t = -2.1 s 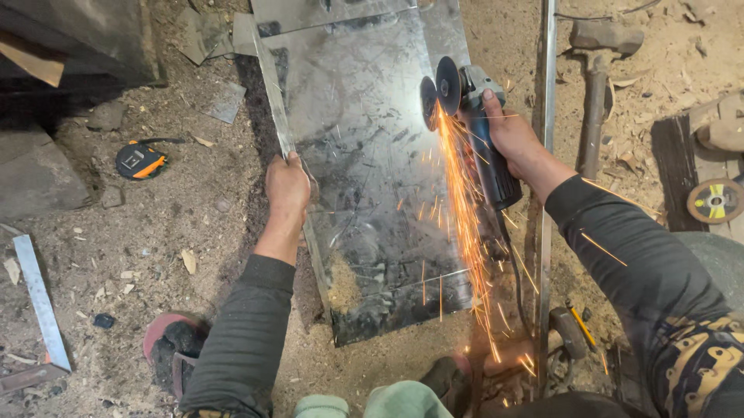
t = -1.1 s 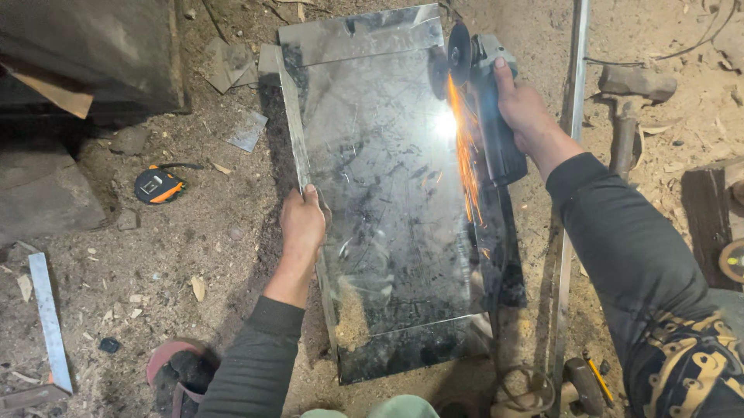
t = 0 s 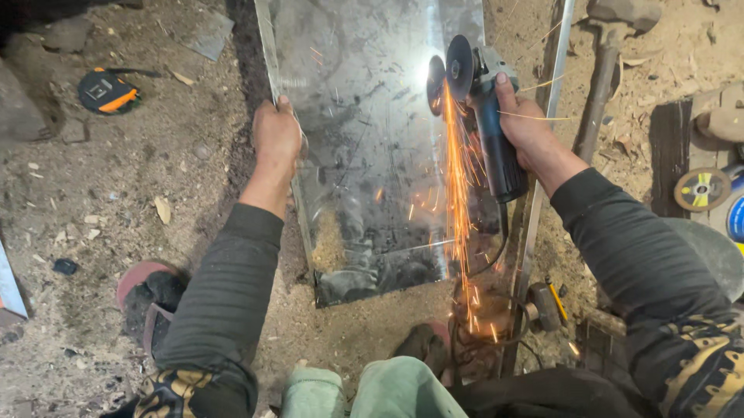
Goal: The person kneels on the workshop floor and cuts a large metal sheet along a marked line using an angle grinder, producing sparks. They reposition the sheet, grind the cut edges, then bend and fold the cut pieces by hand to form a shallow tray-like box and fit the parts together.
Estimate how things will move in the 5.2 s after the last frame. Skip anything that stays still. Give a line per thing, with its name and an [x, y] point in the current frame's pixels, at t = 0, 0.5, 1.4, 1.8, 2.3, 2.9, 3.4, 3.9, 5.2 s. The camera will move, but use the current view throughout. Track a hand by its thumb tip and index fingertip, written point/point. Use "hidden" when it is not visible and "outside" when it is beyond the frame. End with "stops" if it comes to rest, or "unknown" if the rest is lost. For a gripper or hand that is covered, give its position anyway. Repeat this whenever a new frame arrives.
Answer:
shiny metal sheet with folded edges: [372, 110] [375, 130] [383, 133] [386, 135] [373, 112] [371, 106] [366, 108] [371, 106] [384, 136]
blue and black angle grinder: [492, 125] [496, 195] [505, 301] [508, 287] [503, 208] [491, 120] [486, 77] [484, 85] [650, 226]
right hand: [502, 73]/[482, 112] [510, 145]/[486, 170] [520, 258]/[509, 282] [517, 246]/[505, 266] [510, 167]/[494, 195] [500, 78]/[483, 116] [495, 33]/[477, 72] [497, 47]/[474, 80] [642, 212]/[584, 201]

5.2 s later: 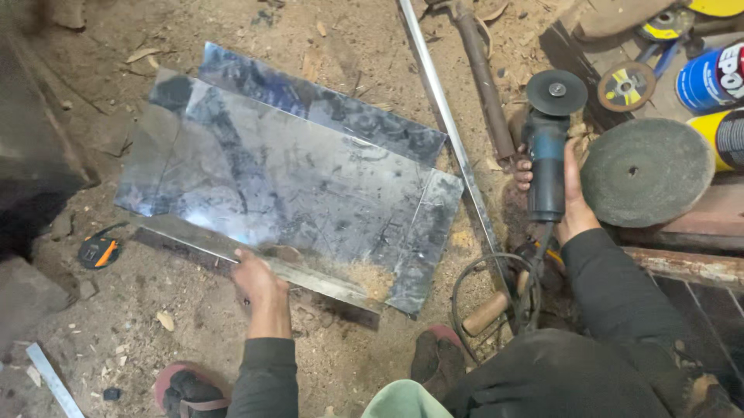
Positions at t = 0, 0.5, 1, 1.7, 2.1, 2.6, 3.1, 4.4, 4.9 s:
shiny metal sheet with folded edges: [296, 186] [314, 188] [314, 188] [291, 181] [283, 196] [276, 206] [277, 214] [272, 221] [272, 220]
blue and black angle grinder: [548, 151] [533, 186] [538, 186] [524, 185] stops
left hand: [238, 251]/[252, 249] [226, 252]/[218, 280] [231, 148]/[218, 123] [305, 111]/[314, 89] [285, 129]/[295, 107] [279, 142]/[289, 124] [275, 133]/[280, 131] [247, 145]/[255, 138] [246, 149]/[251, 141]
right hand: [580, 132]/[521, 149] [550, 179]/[514, 196] [517, 211]/[566, 200] [390, 144]/[396, 111] [380, 163]/[393, 148] [369, 167]/[387, 156] [367, 173]/[381, 169] [372, 183]/[383, 184] [371, 191]/[376, 190]

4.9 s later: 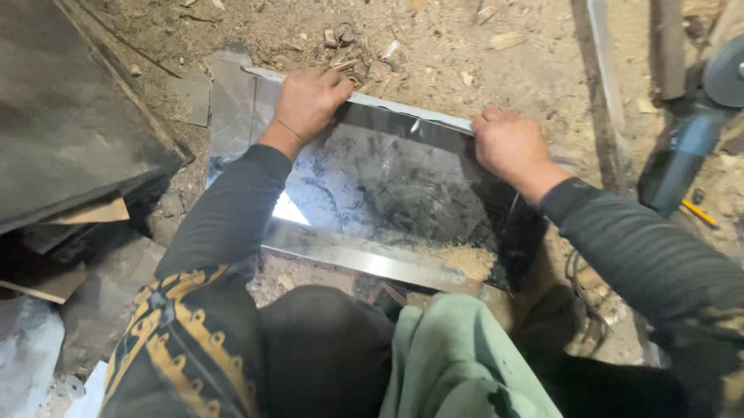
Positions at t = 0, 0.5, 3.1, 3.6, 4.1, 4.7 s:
shiny metal sheet with folded edges: [372, 180] [379, 176] [429, 39] [403, 100] [366, 109] [347, 107]
left hand: [338, 100]/[343, 91] [348, 101]/[352, 78] unknown
right hand: [481, 140]/[486, 138] [564, 100]/[584, 96] outside [563, 178]/[542, 189] [509, 156]/[531, 166] [512, 162]/[530, 162]

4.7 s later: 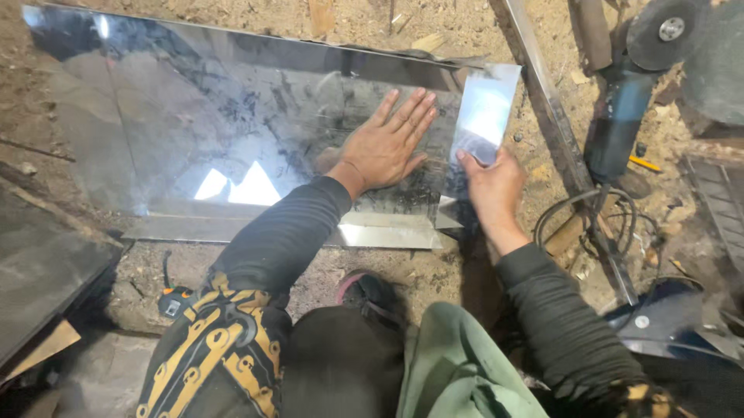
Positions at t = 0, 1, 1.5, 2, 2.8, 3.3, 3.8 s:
shiny metal sheet with folded edges: [279, 134] [311, 151] [313, 135] [296, 122] [343, 158] [353, 145] [349, 158]
left hand: [425, 157]/[432, 107] [399, 255]/[402, 242] [401, 266]/[407, 255] [399, 235]/[398, 229] [394, 147]/[377, 102] [159, 160]/[138, 172] [192, 251]/[171, 252]
right hand: [459, 154]/[477, 150] [558, 106]/[494, 93] [524, 107]/[497, 107] [488, 103]/[475, 100] [496, 125]/[498, 115] [499, 98]/[509, 93] [484, 49]/[498, 40]

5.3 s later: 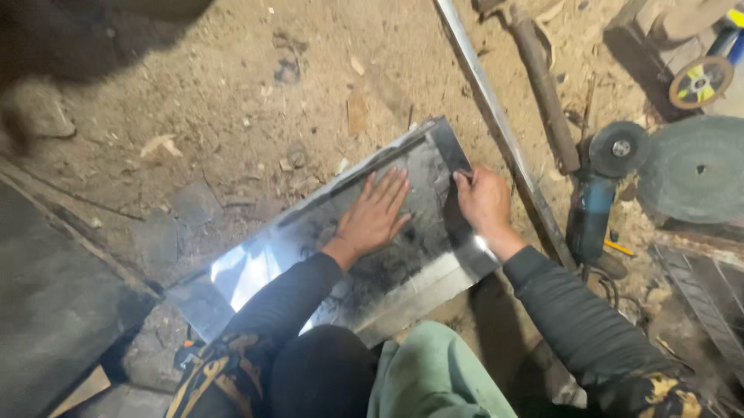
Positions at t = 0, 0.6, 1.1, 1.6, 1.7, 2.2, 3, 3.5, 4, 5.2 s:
shiny metal sheet with folded edges: [343, 250] [353, 248] [354, 248] [348, 252] [354, 246] [345, 247] [345, 241] [341, 241] [340, 242] [348, 221]
left hand: [409, 217]/[407, 180] [410, 142]/[387, 154] [390, 149]/[392, 148] [391, 145]/[392, 142] [389, 144]/[389, 141] [477, 300]/[449, 281] [445, 278]/[440, 274] [444, 279]/[441, 273] [448, 282]/[445, 276] [385, 269]/[371, 248]
right hand: [455, 177]/[466, 180] [454, 173]/[466, 180] [454, 174]/[464, 178] [455, 175]/[463, 177] [454, 170]/[465, 170] [451, 158]/[458, 148] [446, 166]/[448, 140] [455, 168]/[451, 156] [465, 178]/[462, 154] [454, 163]/[462, 155]

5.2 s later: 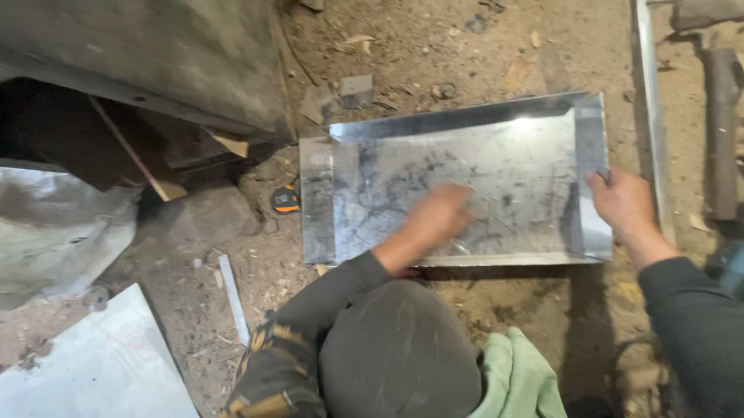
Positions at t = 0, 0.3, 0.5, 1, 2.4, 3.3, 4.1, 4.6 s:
shiny metal sheet with folded edges: [453, 188] [481, 167] [521, 136] outside [447, 200] [442, 201] [441, 188] [564, 100]
left hand: [476, 214]/[473, 190] [400, 134]/[390, 76] [436, 96]/[443, 53] [378, 54]/[389, 50] [442, 271]/[461, 281] [440, 129]/[438, 125] [431, 120]/[429, 114] [430, 15]/outside
right hand: [586, 174]/[598, 174] [635, 141]/[645, 144] [709, 66]/[719, 90] outside [576, 92]/[593, 69] [585, 215]/[597, 218] [606, 201]/[611, 199] outside

